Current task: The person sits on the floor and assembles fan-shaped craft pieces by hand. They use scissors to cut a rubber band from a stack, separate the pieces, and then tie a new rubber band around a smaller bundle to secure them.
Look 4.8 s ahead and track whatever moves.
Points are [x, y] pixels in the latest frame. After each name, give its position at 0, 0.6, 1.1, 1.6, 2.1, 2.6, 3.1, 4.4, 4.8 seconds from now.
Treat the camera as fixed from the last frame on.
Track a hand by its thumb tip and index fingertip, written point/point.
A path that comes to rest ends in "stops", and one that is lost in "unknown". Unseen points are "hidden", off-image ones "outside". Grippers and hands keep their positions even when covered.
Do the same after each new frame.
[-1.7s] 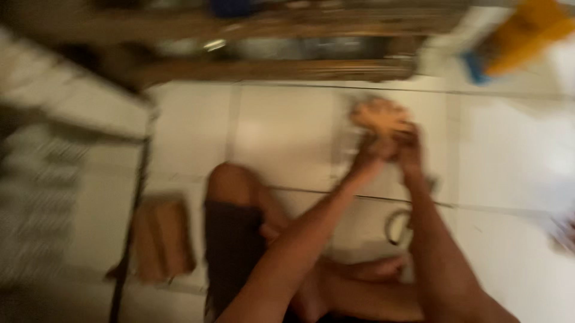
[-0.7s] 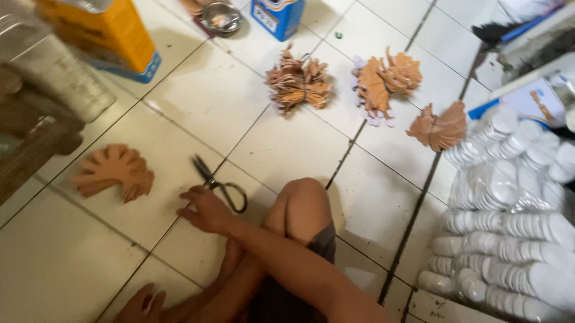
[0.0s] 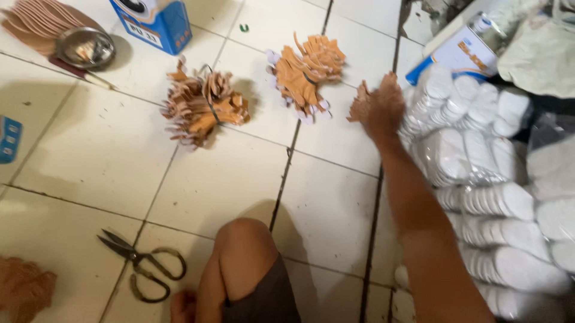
bundle of tan fan-shaped cutouts: [376, 101] [330, 128] [110, 303] [113, 298] [132, 307] [114, 293] [111, 297] [130, 289] [142, 281]
black rubber band: [357, 113] [321, 130] outside outside outside outside outside outside hidden
left hand: [215, 288]/[198, 286] [205, 283]/[185, 287] outside outside outside outside outside outside outside
right hand: [353, 94]/[377, 67] [321, 142]/[333, 135] outside outside outside outside outside outside outside

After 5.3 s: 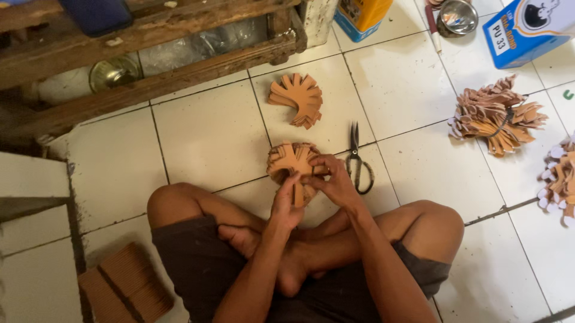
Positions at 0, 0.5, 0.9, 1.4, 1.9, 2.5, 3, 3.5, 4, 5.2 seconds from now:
black rubber band: hidden hidden hidden [356, 144] [355, 129] [329, 142] stops
left hand: [297, 173]/[303, 170] [307, 170]/[307, 167] [305, 167]/[305, 163] [306, 168]/[300, 164] [308, 165]/[310, 166] [299, 161]/[302, 160] [287, 163]/[297, 164] [298, 162]/[292, 159] [301, 167]/[292, 160] [289, 171]/[284, 163]
right hand: [304, 179]/[311, 165] [316, 171]/[315, 166] [321, 162]/[322, 156] [360, 142]/[356, 135] [345, 144]/[351, 135] [304, 166]/[310, 153] [304, 175]/[301, 163] [312, 159]/[312, 154] [311, 165]/[310, 160] [303, 172]/[301, 164]

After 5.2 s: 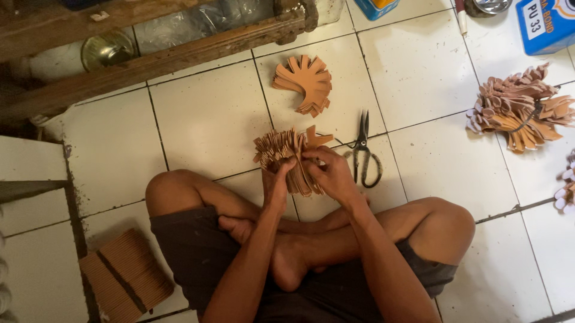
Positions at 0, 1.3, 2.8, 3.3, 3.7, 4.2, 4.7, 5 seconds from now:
right hand: [306, 162]/[304, 153] [305, 168]/[309, 158] [300, 170]/[303, 155] [302, 168]/[303, 156] [310, 164]/[308, 150] [305, 170]/[308, 156] [306, 169]/[309, 157] [312, 165]/[317, 160]

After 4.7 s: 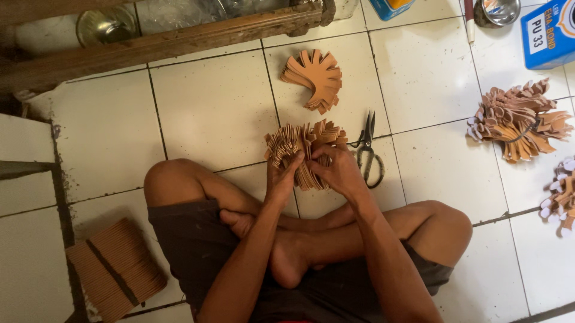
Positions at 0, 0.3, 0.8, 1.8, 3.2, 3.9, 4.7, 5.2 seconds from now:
bundle of tan fan-shaped cutouts: [304, 153] [303, 152] [303, 152] [303, 152] [304, 151] [304, 151] [304, 150] [285, 156]
left hand: [301, 153]/[289, 141] [301, 153]/[294, 144] [299, 153]/[291, 143] [300, 152]/[294, 143] [298, 151]/[287, 146] [299, 152]/[296, 147] [305, 156]/[300, 147] [294, 158]/[291, 152]

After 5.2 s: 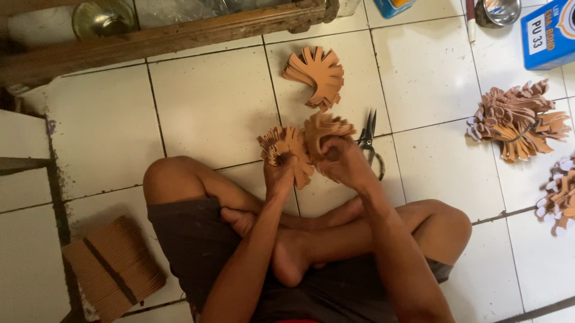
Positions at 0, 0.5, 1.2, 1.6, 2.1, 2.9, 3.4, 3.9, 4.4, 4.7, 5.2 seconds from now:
bundle of tan fan-shaped cutouts: [286, 153] [295, 157] [299, 165] [292, 156] [282, 157] [282, 158] [293, 150] [290, 150] [289, 146] [290, 145] [294, 149]
stack of tan fan-shaped cutouts: [330, 139] [378, 112] [246, 79] stops
black rubber band: [354, 141] [354, 141] [354, 141] [354, 141] [316, 139] [318, 148] [272, 120] [275, 126] [256, 141] [263, 145] [275, 135]
left hand: [295, 155]/[291, 150] [298, 155]/[291, 142] [302, 158]/[293, 148] [294, 154]/[292, 149] [278, 157]/[277, 151] [281, 159]/[281, 153] [294, 156]/[292, 149] [258, 135]/[269, 109] [246, 145]/[249, 146] [260, 139]/[262, 140] [269, 124]/[273, 124]
right hand: [319, 166]/[324, 152] [370, 142]/[376, 133] [251, 98]/[242, 92] [337, 134]/[334, 119] [326, 144]/[323, 140] [319, 150]/[321, 151] [309, 160]/[309, 158] [304, 160]/[308, 157] [277, 177]/[290, 150] [290, 158]/[288, 150] [291, 160]/[308, 144]

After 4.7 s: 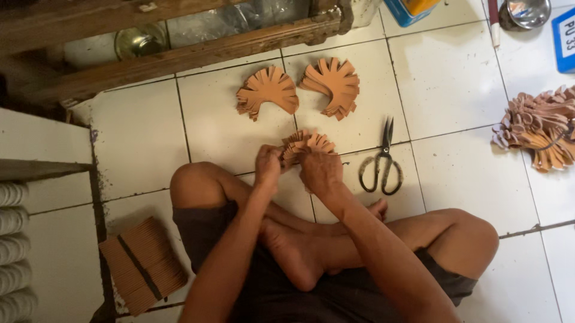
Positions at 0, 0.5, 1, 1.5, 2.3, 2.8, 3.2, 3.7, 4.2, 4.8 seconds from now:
bundle of tan fan-shaped cutouts: [307, 153] [311, 157] [312, 157] [304, 156] [305, 164] [298, 176] [304, 173] [301, 173] stops
black rubber band: [281, 153] [292, 143] [291, 137] [300, 182] [342, 183] [300, 168] [299, 173] [301, 178] [291, 177] [292, 165]
left hand: [278, 147]/[280, 148] [287, 132]/[290, 133] [280, 130]/[281, 130] [297, 183]/[298, 181] [300, 173]/[300, 171] [293, 181]/[298, 180] [286, 170]/[284, 177] [294, 187]/[294, 180] [287, 170]/[289, 176] [292, 163]/[293, 161]
right hand: [307, 166]/[305, 158] [308, 168]/[325, 152] [308, 172]/[320, 168] [300, 167]/[313, 160] [307, 182]/[305, 173] [310, 170]/[312, 174] [301, 167]/[302, 176] [293, 166]/[298, 172] [292, 180]/[292, 183] [297, 170]/[293, 158]

